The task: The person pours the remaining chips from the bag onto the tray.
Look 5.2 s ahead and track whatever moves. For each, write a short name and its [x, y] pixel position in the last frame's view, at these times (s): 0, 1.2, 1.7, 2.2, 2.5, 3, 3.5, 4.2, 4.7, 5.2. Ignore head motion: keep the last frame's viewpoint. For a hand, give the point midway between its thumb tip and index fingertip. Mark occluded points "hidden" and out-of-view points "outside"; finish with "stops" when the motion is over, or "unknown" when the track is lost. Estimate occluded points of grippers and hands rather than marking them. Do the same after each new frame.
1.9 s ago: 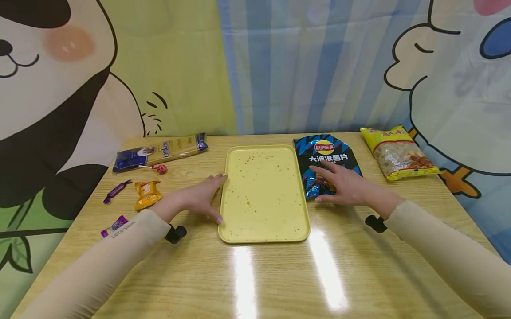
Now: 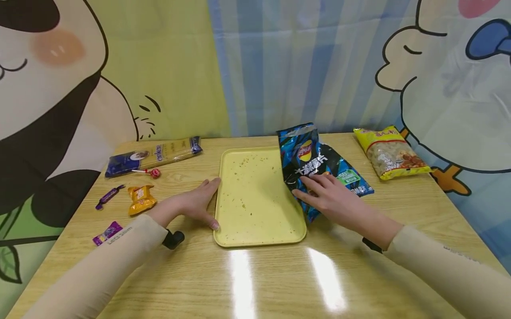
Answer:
blue chip bag: [319, 171] [278, 193] [284, 190] [280, 194] [282, 198] [282, 189] [278, 183] [274, 174] stops
right hand: [304, 195] [285, 193] [294, 189] [294, 190] [292, 192] [292, 183] [288, 169] [283, 170] [281, 159] [283, 156]

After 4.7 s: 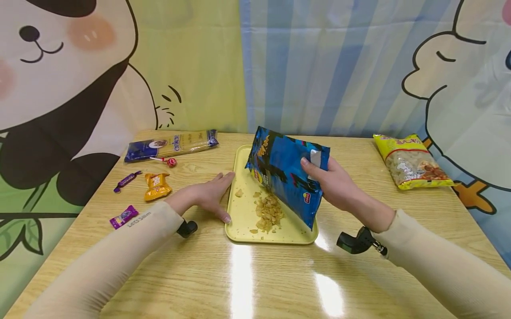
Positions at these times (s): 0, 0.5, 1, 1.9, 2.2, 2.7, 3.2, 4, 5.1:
blue chip bag: [288, 172] [292, 172] [291, 160] [283, 149] [283, 146] [290, 147] [301, 156] [309, 179] [313, 190]
right hand: [299, 158] [302, 156] [299, 143] [294, 129] [294, 125] [303, 122] [312, 131] [320, 154] [327, 156]

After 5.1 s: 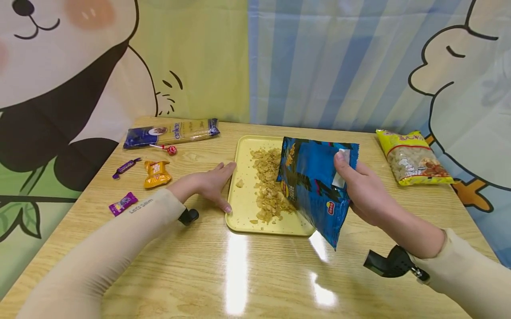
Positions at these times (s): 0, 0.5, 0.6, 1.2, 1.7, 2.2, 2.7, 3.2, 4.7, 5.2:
blue chip bag: [316, 184] [313, 176] [312, 175] [306, 165] [307, 165] [309, 163] [308, 165] [308, 150] [297, 142] [294, 128]
right hand: [332, 150] [330, 141] [329, 137] [318, 130] [319, 130] [320, 129] [322, 126] [323, 114] [309, 105] [304, 91]

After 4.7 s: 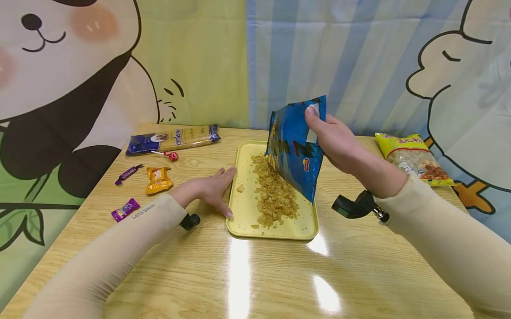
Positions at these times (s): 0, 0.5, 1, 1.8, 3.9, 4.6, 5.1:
blue chip bag: [296, 145] [292, 131] [299, 142] [297, 181] [297, 158] [287, 123] [296, 143]
right hand: [307, 109] [301, 96] [310, 102] [312, 135] [304, 126] [297, 89] [302, 109]

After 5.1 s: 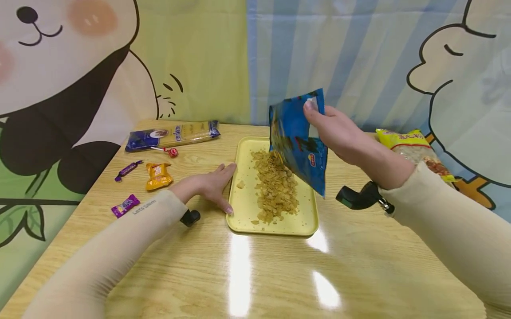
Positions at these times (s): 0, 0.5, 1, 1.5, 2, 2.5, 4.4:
blue chip bag: [298, 139] [290, 174] [297, 186] [300, 167] [306, 139] [303, 128] hidden
right hand: [305, 105] [295, 134] [303, 144] [315, 128] [318, 99] [314, 94] unknown

